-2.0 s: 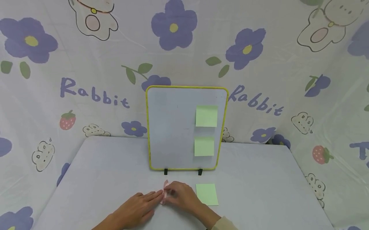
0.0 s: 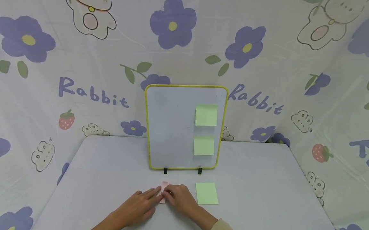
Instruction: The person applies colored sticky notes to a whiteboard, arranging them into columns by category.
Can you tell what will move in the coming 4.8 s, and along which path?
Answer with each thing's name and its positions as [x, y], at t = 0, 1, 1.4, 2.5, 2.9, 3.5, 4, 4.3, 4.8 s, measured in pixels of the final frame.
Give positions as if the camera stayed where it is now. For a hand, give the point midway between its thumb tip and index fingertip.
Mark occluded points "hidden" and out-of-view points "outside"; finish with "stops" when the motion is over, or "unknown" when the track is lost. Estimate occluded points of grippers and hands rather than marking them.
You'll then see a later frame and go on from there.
narrow pink sticky note: [164, 189] [166, 184] [167, 182] [170, 178] [170, 177] [171, 163] [172, 151] stops
left hand: [165, 193] [166, 193] [166, 193] [168, 191] [168, 190] [169, 188] [172, 170] [174, 158] [175, 152]
right hand: [168, 185] [174, 176] [175, 173] [180, 170] [180, 171] [180, 162] [182, 150] stops

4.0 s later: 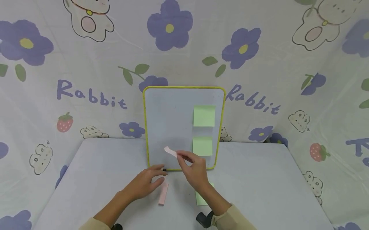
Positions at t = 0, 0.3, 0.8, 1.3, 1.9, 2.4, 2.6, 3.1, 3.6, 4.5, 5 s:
narrow pink sticky note: [171, 152] [169, 153] [172, 152] [175, 138] [179, 118] [179, 112] stops
left hand: [171, 171] [173, 159] [174, 152] [173, 140] [175, 126] [179, 117] [180, 115] [180, 114] [179, 115] stops
right hand: [181, 151] [180, 152] [180, 151] [182, 139] [184, 122] [184, 116] stops

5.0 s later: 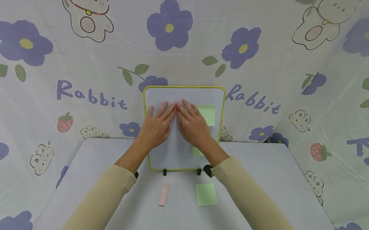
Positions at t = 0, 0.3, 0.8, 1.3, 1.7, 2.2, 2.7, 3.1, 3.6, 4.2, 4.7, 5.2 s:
narrow pink sticky note: [163, 194] [163, 194] [163, 194] [163, 194] [163, 194] [163, 194] [163, 195] [164, 192] [166, 182] [171, 162] [173, 146] [175, 143]
left hand: [177, 117] [177, 119] [171, 138] [161, 176] [164, 184] [165, 185] [165, 186] [165, 186] [166, 187] stops
right hand: [183, 115] [182, 120] [178, 143] [171, 179] [169, 186] [168, 192] [167, 190] [168, 189] [173, 179] [175, 164] [177, 151] [179, 147]

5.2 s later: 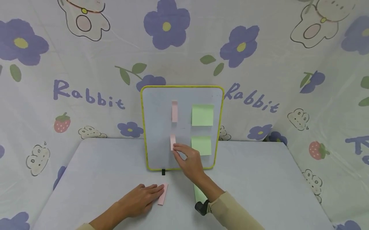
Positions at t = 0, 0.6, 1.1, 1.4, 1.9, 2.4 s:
left hand: [166, 189] [167, 173] [172, 144] stops
right hand: [177, 147] [177, 146] [177, 145] [177, 145] [182, 141] [181, 142]

